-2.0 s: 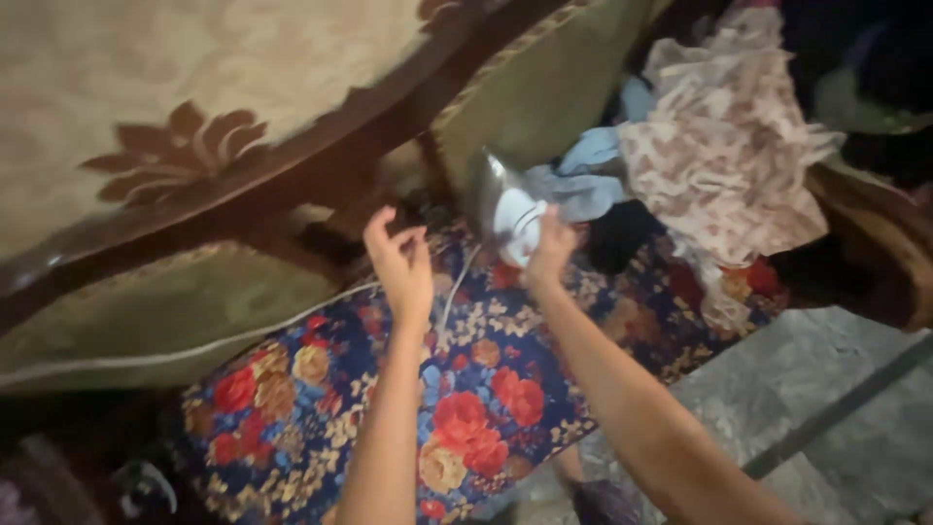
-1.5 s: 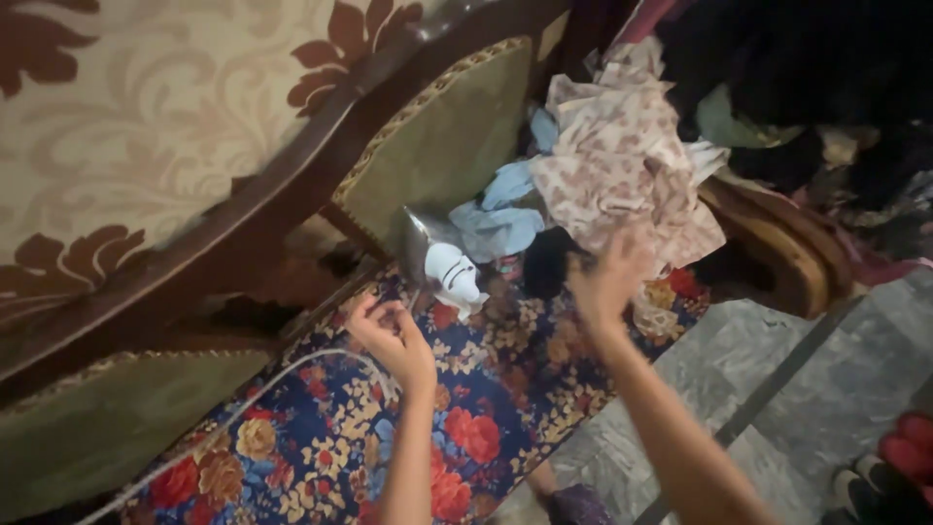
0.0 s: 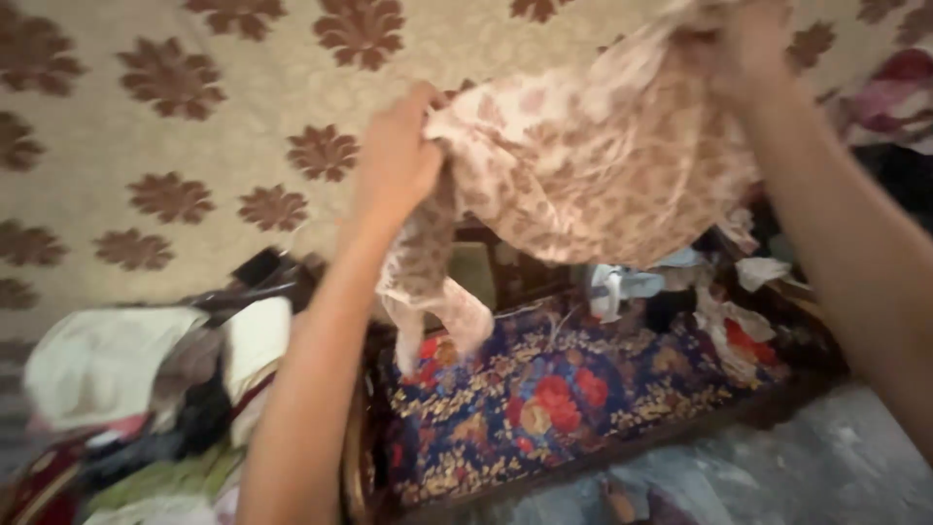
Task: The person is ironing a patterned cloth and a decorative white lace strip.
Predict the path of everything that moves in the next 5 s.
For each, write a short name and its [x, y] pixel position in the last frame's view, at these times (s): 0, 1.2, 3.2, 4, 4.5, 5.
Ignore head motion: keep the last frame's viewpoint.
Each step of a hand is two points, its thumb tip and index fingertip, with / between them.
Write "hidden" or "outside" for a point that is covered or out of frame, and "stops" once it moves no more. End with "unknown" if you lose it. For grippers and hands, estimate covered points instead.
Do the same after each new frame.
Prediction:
cream garment with pink floral pattern: [583, 168] [427, 314] [372, 286] [393, 287] [460, 377] [476, 375]
left hand: [428, 139]/[438, 105] [428, 223]/[406, 170] unknown
right hand: outside [432, 217]/[427, 212] [524, 298]/[530, 284] [594, 281]/[593, 273] [589, 434]/[579, 407] [656, 384]/[655, 376]

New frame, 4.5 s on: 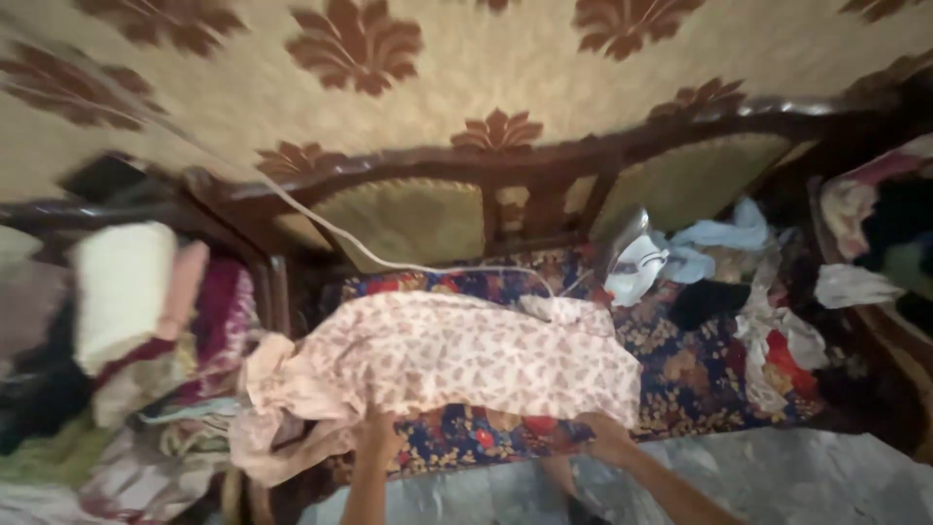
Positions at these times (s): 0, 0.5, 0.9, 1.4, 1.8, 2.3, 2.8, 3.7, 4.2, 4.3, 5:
white and silver corded iron: [631, 262] [631, 262] [631, 262] [631, 262] [631, 262] [631, 262] [631, 262] [631, 262] [631, 262] [631, 262] [648, 245]
cream garment with pink floral pattern: [452, 357] [469, 357] [470, 347] [477, 305] [437, 281] [451, 324] [453, 320] [455, 321] [459, 344] [461, 346] [465, 336]
left hand: [393, 426]/[393, 398] [464, 401]/[452, 390] [419, 395]/[412, 380] [377, 332]/[335, 326] [318, 362]/[270, 343] [420, 425]/[419, 387] [438, 328]/[426, 299] [467, 311]/[449, 282] [492, 414]/[491, 409] [491, 408]/[485, 404] [476, 424]/[457, 412]
right hand: [577, 441]/[571, 410] [657, 400]/[658, 391] [657, 328]/[657, 333] [611, 196]/[604, 193] [631, 222]/[631, 214] [615, 350]/[615, 337] [596, 225]/[608, 213] [592, 255]/[596, 239] [622, 362]/[635, 355] [633, 354]/[642, 352] [724, 259]/[742, 246]

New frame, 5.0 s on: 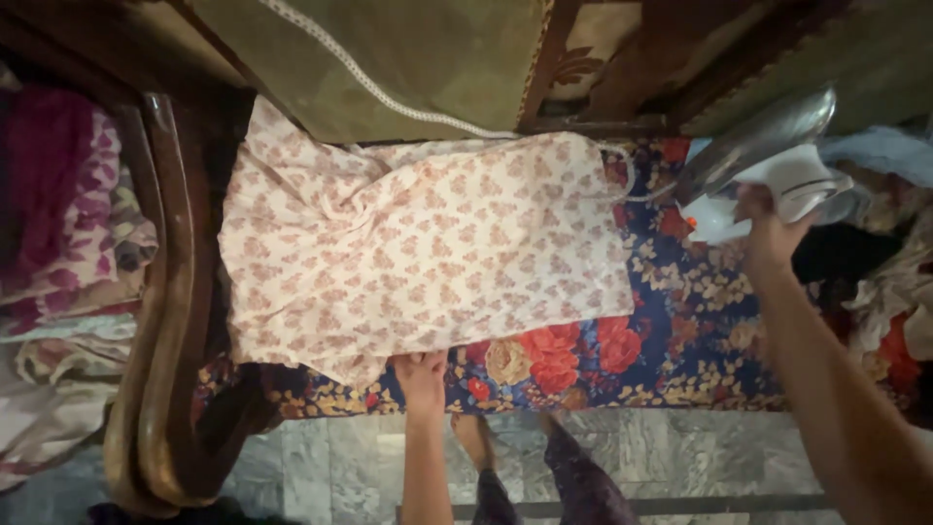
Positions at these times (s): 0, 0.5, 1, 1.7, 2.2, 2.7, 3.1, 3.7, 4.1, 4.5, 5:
white and silver corded iron: [758, 178] [630, 304] [491, 255] [601, 261] [623, 276] [565, 287] [462, 308] [374, 326] [373, 329] [415, 326] [571, 279]
cream garment with pink floral pattern: [420, 248] [400, 252] [389, 248] [399, 239] [404, 238] [410, 240] [404, 241] [390, 238] [394, 243] [390, 248] [396, 239]
left hand: [424, 348]/[403, 331] [437, 358]/[424, 340] [378, 345]/[376, 336] [386, 351]/[350, 341] [361, 325]/[294, 340] [338, 348]/[282, 342] [343, 368]/[295, 365] [372, 381]/[322, 378] [390, 399]/[347, 383] [395, 393]/[387, 382] [403, 341]/[401, 338]
right hand: [748, 193]/[773, 179] [659, 316]/[678, 275] [545, 251]/[568, 214] [652, 274]/[674, 230] [679, 291]/[673, 258] [626, 304]/[622, 280] [544, 322]/[540, 300] [491, 331]/[490, 309] [474, 337]/[469, 320] [455, 349]/[451, 332] [622, 298]/[645, 264]

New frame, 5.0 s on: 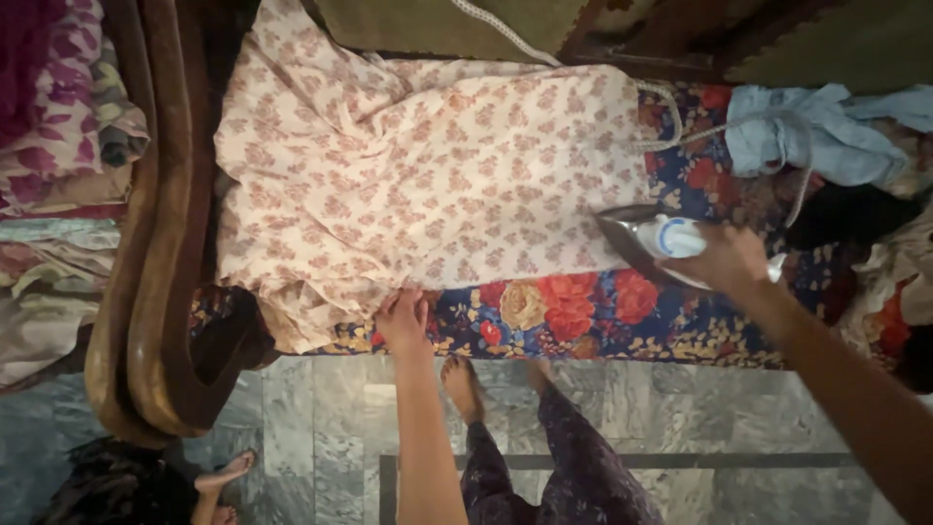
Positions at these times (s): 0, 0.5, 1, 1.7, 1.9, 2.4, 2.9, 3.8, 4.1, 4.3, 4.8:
white and silver corded iron: [674, 248] [633, 256] [560, 261] [462, 268] [454, 269] [534, 255] [698, 158] [517, 177] [561, 255] [633, 264] [762, 238]
left hand: [412, 289]/[409, 286] [407, 281]/[406, 289] [390, 313]/[380, 291] [391, 314]/[375, 302] [382, 325]/[364, 310] [431, 314]/[424, 297] [543, 275]/[540, 235] [456, 306]/[425, 280] [453, 300]/[422, 274] [511, 280]/[497, 247] [505, 301]/[514, 264]
right hand: [654, 269]/[680, 236] [631, 278]/[631, 249] [561, 293]/[562, 269] [475, 302]/[471, 282] [462, 304]/[454, 286] [513, 285]/[509, 267] [667, 169]/[710, 146] [482, 233]/[480, 210] [537, 298]/[526, 278] [602, 298]/[613, 267] [722, 242]/[771, 223]

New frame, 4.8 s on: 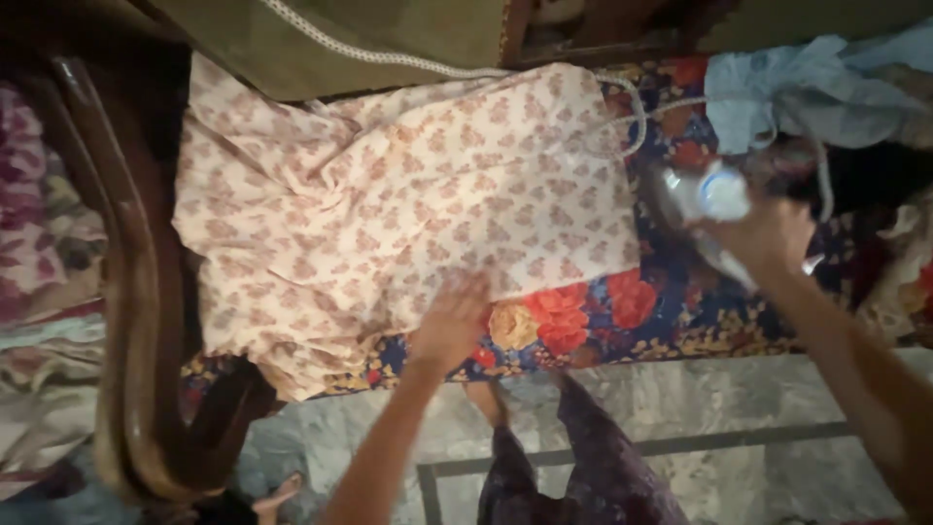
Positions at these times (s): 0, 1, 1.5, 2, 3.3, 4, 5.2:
white and silver corded iron: [717, 219] [864, 283] [864, 283] [864, 283] [734, 207] [685, 273] [550, 322]
cream garment with pink floral pattern: [394, 216] [359, 191] [373, 152] [256, 91] [397, 212] [392, 214] [387, 227]
left hand: [472, 315]/[476, 277] [323, 186]/[362, 158] [271, 140]/[261, 109] [38, 110]/outside [432, 333]/[429, 319] [396, 333]/[378, 338] [385, 361]/[371, 343]
right hand: [687, 223]/[739, 194] [407, 279]/[415, 237] [531, 231]/[522, 195] [730, 23]/[737, 28] [719, 208]/[782, 178] [689, 290]/[703, 255] [576, 347]/[574, 305]

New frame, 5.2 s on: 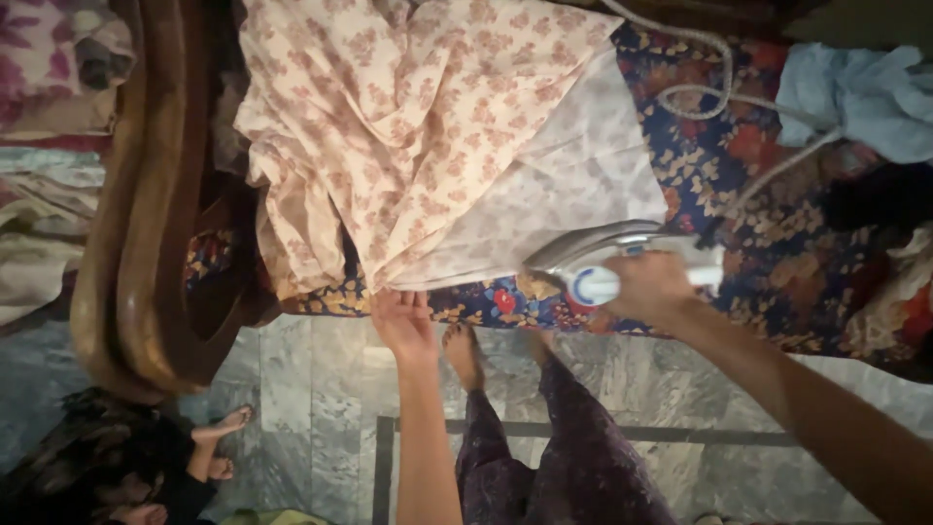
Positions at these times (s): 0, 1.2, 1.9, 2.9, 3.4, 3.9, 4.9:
white and silver corded iron: [615, 271] [463, 272] [717, 237] [895, 186] stops
cream garment with pink floral pattern: [430, 146] [444, 134] [444, 134] [456, 102] [476, 82] [527, 51] outside
left hand: [399, 289]/[385, 267] [354, 256]/[356, 246] [396, 280]/[400, 262] [403, 215]/[407, 196] [455, 129]/[452, 112] [609, 13]/[527, 29] outside
right hand: [604, 311]/[608, 270] [446, 297]/[458, 277] [696, 254]/[747, 225] [504, 204]/[488, 181] [618, 98]/[607, 79] [598, 178]/[599, 136] unknown

